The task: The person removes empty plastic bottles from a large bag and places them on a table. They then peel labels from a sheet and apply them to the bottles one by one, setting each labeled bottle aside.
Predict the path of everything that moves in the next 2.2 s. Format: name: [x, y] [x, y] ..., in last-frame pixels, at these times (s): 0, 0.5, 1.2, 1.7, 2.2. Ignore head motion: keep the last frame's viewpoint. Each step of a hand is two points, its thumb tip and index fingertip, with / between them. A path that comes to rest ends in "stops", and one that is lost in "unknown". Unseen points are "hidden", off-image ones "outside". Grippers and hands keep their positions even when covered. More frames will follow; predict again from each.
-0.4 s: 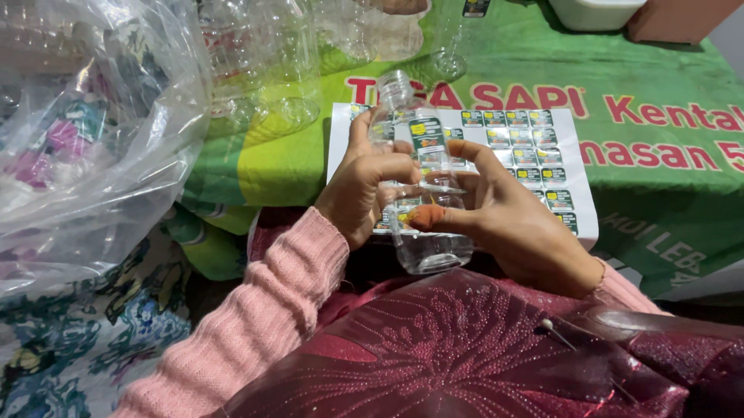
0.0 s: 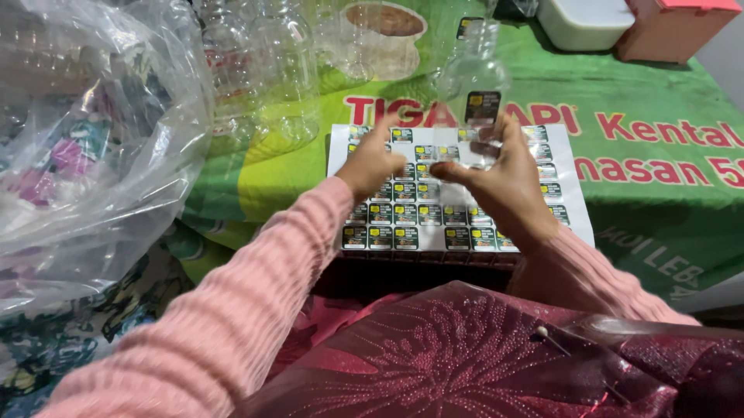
clear plastic bottle with black and yellow label: [474, 95] [498, 73] [492, 72] [507, 65] [507, 50]
left hand: [409, 161]/[396, 107] [440, 199]/[412, 137] [439, 182]/[417, 132] [440, 183]/[415, 134] [436, 184]/[411, 136]
right hand: [433, 169]/[478, 119] [442, 107]/[516, 64] [445, 117]/[497, 84] [460, 108]/[516, 77] [463, 92]/[510, 70]

